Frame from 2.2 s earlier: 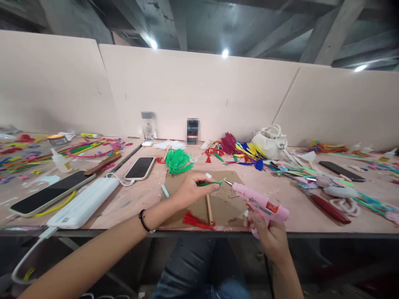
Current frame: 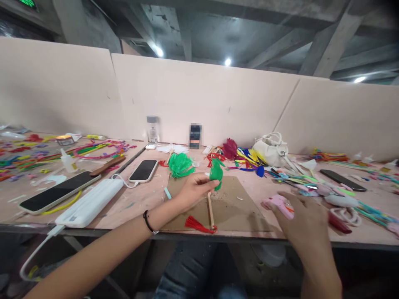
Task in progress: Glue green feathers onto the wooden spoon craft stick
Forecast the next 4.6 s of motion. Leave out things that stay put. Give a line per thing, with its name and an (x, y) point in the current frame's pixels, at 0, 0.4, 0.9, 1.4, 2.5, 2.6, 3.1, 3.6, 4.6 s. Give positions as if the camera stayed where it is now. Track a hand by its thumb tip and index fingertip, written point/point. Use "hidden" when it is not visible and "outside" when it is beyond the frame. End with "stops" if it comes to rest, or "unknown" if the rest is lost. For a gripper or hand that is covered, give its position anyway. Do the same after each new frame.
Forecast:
wooden craft stick with red tassel: (211, 211) (211, 211) (203, 211) (200, 206) (207, 225) stops
green feather: (216, 173) (219, 177) (242, 174) (252, 195) (242, 204) (242, 204) (242, 205) (242, 205) (247, 209)
left hand: (220, 182)/(214, 192) (222, 186)/(213, 195) (209, 198)/(205, 194) (215, 187)/(218, 181) (218, 206)/(214, 185) (218, 207)/(215, 186) (214, 202)/(214, 187) stops
right hand: (270, 200)/(275, 194) (221, 182)/(221, 187) (234, 178)/(237, 176) (244, 195)/(245, 191) (230, 204)/(234, 206) (230, 203)/(234, 207) (230, 202)/(232, 207) (229, 203)/(233, 208) (219, 207)/(217, 209)

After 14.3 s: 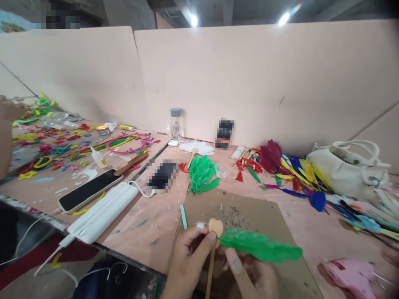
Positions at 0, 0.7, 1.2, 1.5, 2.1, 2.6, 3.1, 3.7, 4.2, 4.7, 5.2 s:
wooden craft stick with red tassel: (211, 260) (214, 272) (216, 289) (216, 292) (216, 289) (223, 291) (222, 298) (219, 296) (226, 298) outside (214, 285)
green feather: (261, 246) (265, 260) (274, 283) (276, 294) (272, 286) (284, 296) outside outside outside outside (279, 288)
left hand: (216, 234)/(214, 243) (224, 246)/(225, 254) (228, 253)/(229, 265) (230, 258)/(230, 269) (229, 255)/(228, 256) (233, 259)/(232, 262) (238, 268)/(231, 269) (236, 264)/(229, 271) (239, 271)/(233, 272) (243, 271)/(237, 272) (231, 253)/(225, 260)
right hand: (227, 246)/(222, 241) (229, 245)/(225, 253) (233, 251)/(228, 256) (235, 255)/(229, 262) (277, 261)/(270, 260) (247, 269)/(239, 275) (240, 268)/(228, 278) (243, 274)/(234, 279) (248, 272)/(237, 282) (252, 270)/(245, 286) (217, 280)/(218, 291)

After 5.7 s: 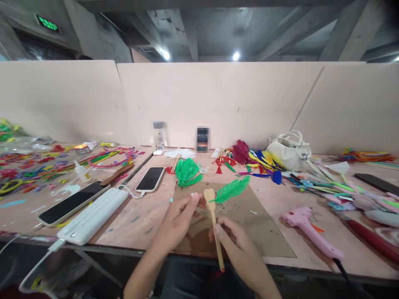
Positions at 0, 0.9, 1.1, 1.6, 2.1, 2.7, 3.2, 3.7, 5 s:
green feather: (231, 190) (226, 205) stops
bunch of green feathers: hidden (183, 164) (183, 153) (198, 160) (206, 159) (206, 159) (212, 158) (218, 169) (210, 171)
left hand: (200, 191)/(207, 203) (182, 164)/(179, 162) (183, 156)/(181, 156) (204, 169)/(199, 170) (205, 173)/(198, 172) (203, 176)/(201, 171) (205, 172)/(200, 173) (195, 163)/(195, 166) (205, 175)/(202, 179)
right hand: (216, 223)/(215, 239) (215, 186)/(218, 193) (204, 178)/(204, 177) (199, 177)/(205, 174) (205, 171)/(214, 171) (207, 168)/(212, 170) (212, 163)/(214, 164) (223, 165)/(227, 166) (212, 170)/(214, 171)

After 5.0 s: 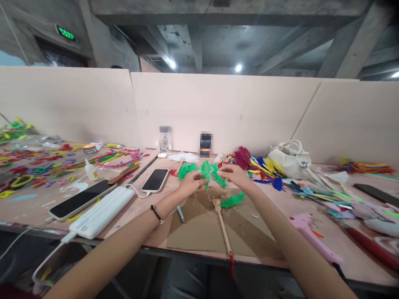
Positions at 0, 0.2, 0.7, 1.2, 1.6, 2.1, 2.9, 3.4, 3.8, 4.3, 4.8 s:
wooden craft stick with red tassel: (223, 225) (223, 225) (223, 225) (224, 222) (217, 198) (209, 201) (207, 199) (206, 198) (206, 198) (207, 201) (205, 203)
green feather: (233, 200) (233, 200) (233, 200) (228, 200) (232, 184) (231, 187) (233, 190) (233, 191) (233, 191) (232, 191) (223, 180)
green feather: (206, 172) (202, 172) (199, 173) (198, 172) (198, 171) (199, 172) (199, 171) (199, 173) (201, 169) (202, 169) (198, 176)
right hand: (216, 173)/(218, 174) (213, 188)/(212, 187) (213, 194)/(218, 195) (213, 196)/(222, 196) (219, 178)/(219, 178) (215, 179)/(216, 182) (216, 188)/(216, 182) (215, 188)/(218, 184) (214, 188)/(218, 183) (214, 188)/(218, 184) (213, 193)/(221, 192)

